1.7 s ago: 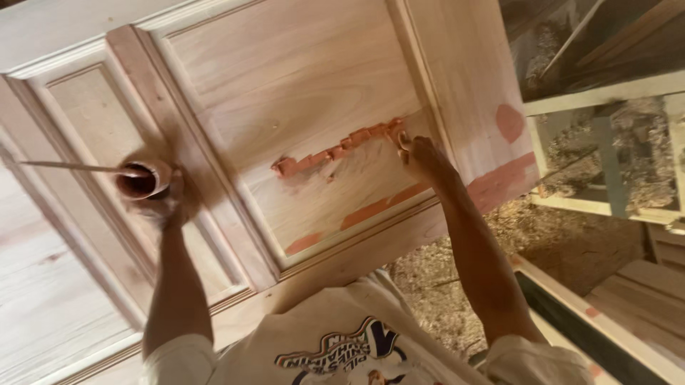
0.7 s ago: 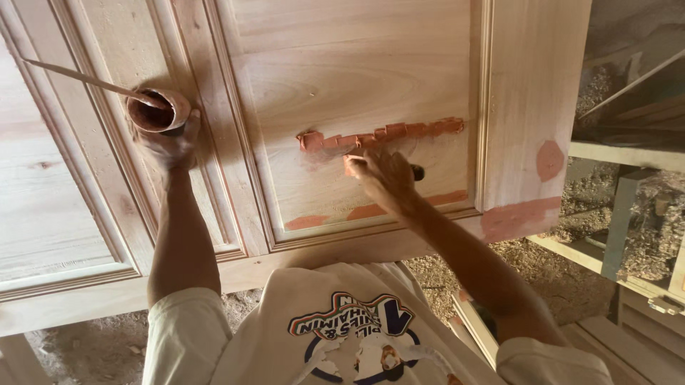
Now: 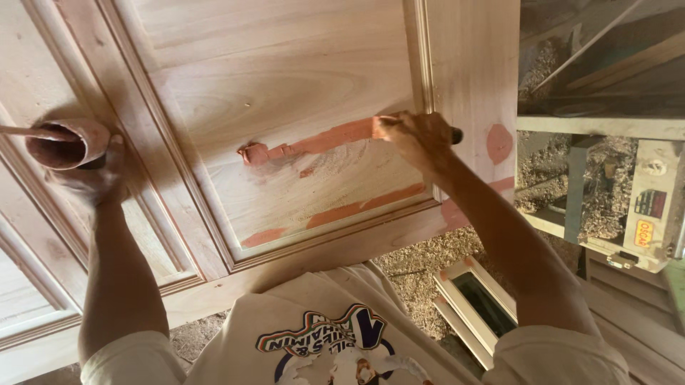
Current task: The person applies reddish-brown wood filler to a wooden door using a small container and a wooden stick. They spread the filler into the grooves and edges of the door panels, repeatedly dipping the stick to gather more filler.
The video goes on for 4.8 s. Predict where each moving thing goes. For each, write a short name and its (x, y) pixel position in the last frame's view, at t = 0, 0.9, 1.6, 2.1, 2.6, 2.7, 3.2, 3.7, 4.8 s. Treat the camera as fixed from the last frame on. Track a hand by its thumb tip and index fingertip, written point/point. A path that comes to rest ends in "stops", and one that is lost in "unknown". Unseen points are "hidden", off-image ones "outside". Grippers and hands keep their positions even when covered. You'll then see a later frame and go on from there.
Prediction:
small cup of reddish filler with a stirring stick: (67, 144) (55, 130) (60, 123) (62, 128) (65, 132) (68, 134) (63, 129) (60, 130) (49, 140)
putty knife with a dark handle: (398, 129) (384, 164) (351, 160) (306, 156) (266, 140) (287, 139) (260, 149) (221, 96) (184, 76)
left hand: (119, 144)/(47, 123) (112, 127)/(26, 110) (109, 120)/(26, 106) (112, 125)/(31, 109) (112, 130)/(37, 113) (114, 132)/(39, 114) (102, 128)/(27, 111) (92, 123)/(21, 109) (81, 126)/(18, 111)
right hand: (392, 123)/(392, 123) (384, 164)/(383, 155) (349, 164)/(346, 156) (306, 162)/(307, 159) (278, 138)/(266, 128) (290, 145)/(288, 135) (262, 151)/(254, 143) (218, 116)/(214, 80) (184, 90)/(190, 59)

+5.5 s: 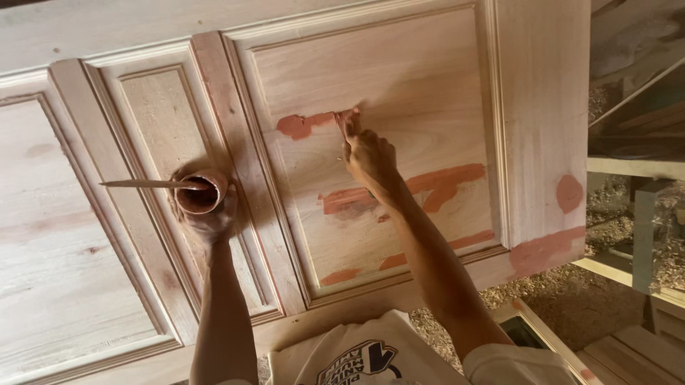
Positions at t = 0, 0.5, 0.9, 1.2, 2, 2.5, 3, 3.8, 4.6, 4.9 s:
small cup of reddish filler with a stirring stick: (201, 192) (205, 194) (205, 193) (201, 196) (200, 196) (208, 190) (215, 191) (206, 194) (201, 184) (189, 182)
putty knife with a dark handle: (350, 130) (404, 127) (431, 118) (443, 112) (476, 103) (440, 124) (314, 123) (484, 94) (471, 122) (375, 240)
left hand: (227, 183)/(186, 172) (229, 183)/(188, 173) (230, 182)/(186, 172) (228, 182)/(184, 172) (227, 182)/(181, 174) (233, 179)/(185, 171) (239, 181)/(190, 174) (236, 182)/(186, 172) (229, 176)/(176, 165) (226, 173)/(172, 161)
right hand: (345, 143)/(355, 111) (394, 137)/(397, 119) (421, 132)/(422, 116) (436, 123)/(438, 111) (468, 121)/(469, 114) (445, 131)/(429, 111) (321, 122)/(305, 117) (492, 92)/(473, 98) (472, 129)/(467, 119) (375, 249)/(365, 230)

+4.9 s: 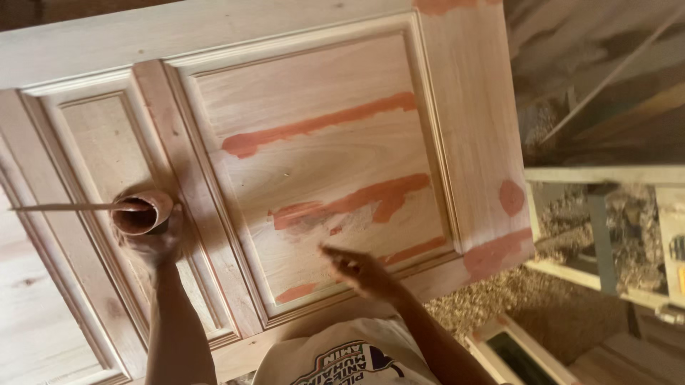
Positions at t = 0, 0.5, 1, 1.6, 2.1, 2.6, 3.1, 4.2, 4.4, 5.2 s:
small cup of reddish filler with a stirring stick: (141, 213) (156, 221) (175, 207) (80, 311) (137, 222) (162, 165) (164, 155) (165, 154) (170, 153) (174, 155)
putty knife with a dark handle: (336, 257) (332, 267) (316, 314) (391, 322) (351, 313) (312, 138) outside outside outside (203, 30)
left hand: (181, 202)/(123, 192) (187, 214)/(134, 207) (205, 213)/(174, 191) (116, 303)/(63, 297) (170, 221)/(128, 208) (195, 157)/(136, 141) (189, 143)/(138, 132) (181, 140)/(135, 128) (186, 142)/(140, 134) (181, 147)/(142, 136)
right hand: (336, 265)/(326, 247) (325, 277)/(323, 251) (313, 326)/(312, 302) (390, 318)/(379, 329) (353, 311)/(343, 324) (318, 138)/(314, 156) outside outside outside (214, 40)/(203, 21)

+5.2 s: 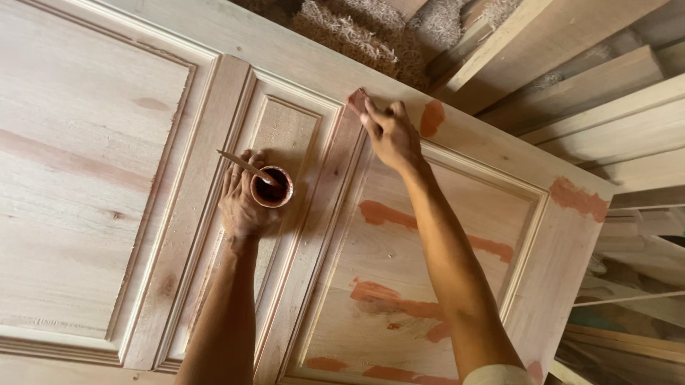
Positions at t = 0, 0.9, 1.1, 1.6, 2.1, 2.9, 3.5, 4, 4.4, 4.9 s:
small cup of reddish filler with a stirring stick: (271, 186) (274, 181) (270, 180) (279, 191) (286, 184) (274, 182) (273, 186) (269, 206) (251, 207) (154, 307)
putty knife with a dark handle: (366, 110) (366, 100) (349, 122) (257, 59) (242, 49) (247, 61) (237, 78) (329, 359) outside outside
left hand: (282, 183)/(256, 154) (286, 188)/(252, 145) (284, 186)/(247, 143) (299, 204)/(271, 153) (298, 199)/(281, 158) (292, 192)/(271, 157) (290, 195)/(267, 156) (280, 213)/(259, 182) (266, 219)/(257, 189) (181, 307)/(157, 289)
right hand: (369, 123)/(370, 104) (379, 106)/(369, 101) (360, 119)/(354, 113) (267, 74)/(264, 60) (246, 57)/(247, 62) (248, 65)/(246, 62) (227, 77)/(233, 88) (344, 360)/(325, 347) outside outside/(275, 376)

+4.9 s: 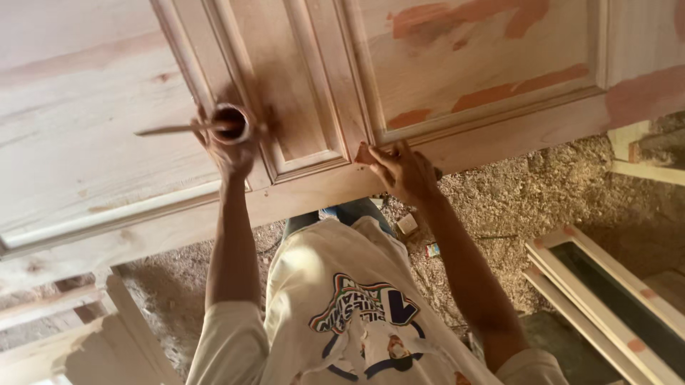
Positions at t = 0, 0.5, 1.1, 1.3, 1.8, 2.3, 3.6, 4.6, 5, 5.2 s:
small cup of reddish filler with a stirring stick: (230, 124) (146, 125) stops
putty knife with a dark handle: (374, 159) (396, 152) (389, 164) (373, 150) (363, 169) (359, 156) (270, 174) (261, 175) (253, 187) (258, 181)
left hand: (258, 123)/(224, 109) (204, 154)/(155, 157) (260, 195)/(271, 191) (261, 194)/(270, 186) (255, 196)/(268, 186) (247, 191)/(264, 180) (254, 208)/(269, 216) (323, 219)/(316, 199) (269, 229)/(267, 218) (232, 220)/(247, 213)
right hand: (372, 167)/(370, 146) (397, 161)/(395, 142) (386, 164)/(384, 158) (380, 150)/(378, 141) (367, 168)/(357, 153) (366, 166)/(366, 158) (271, 183)/(262, 163) (266, 188)/(257, 158) (257, 189)/(239, 179) (264, 180)/(247, 169)

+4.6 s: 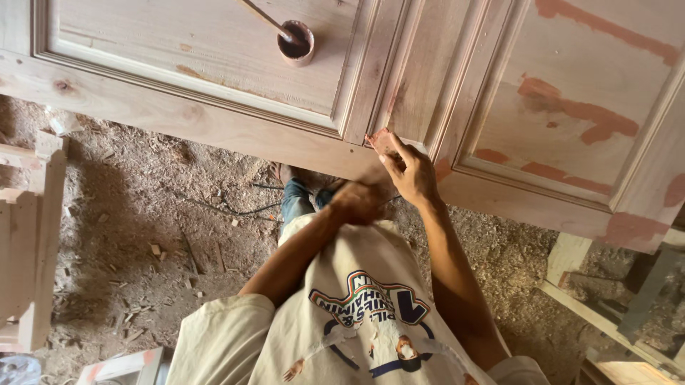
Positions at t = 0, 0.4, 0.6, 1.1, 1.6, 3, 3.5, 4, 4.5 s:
putty knife with a dark handle: (386, 148) (363, 152) (359, 151) (361, 154) (335, 169) (309, 187) (326, 164) (343, 152) (341, 107)
left hand: (389, 211)/(386, 193) (326, 196)/(321, 186) (297, 169)/(303, 171) (289, 163)/(298, 164) (285, 165)/(294, 170) (260, 189)/(272, 194) (216, 170)/(232, 177) (200, 172)/(227, 177) (209, 167)/(226, 170)
right hand: (383, 160)/(394, 134) (362, 156)/(359, 140) (364, 154)/(360, 137) (363, 162)/(368, 147) (333, 175)/(336, 163) (308, 192)/(305, 183) (326, 172)/(323, 167) (346, 159)/(336, 144) (342, 100)/(330, 96)

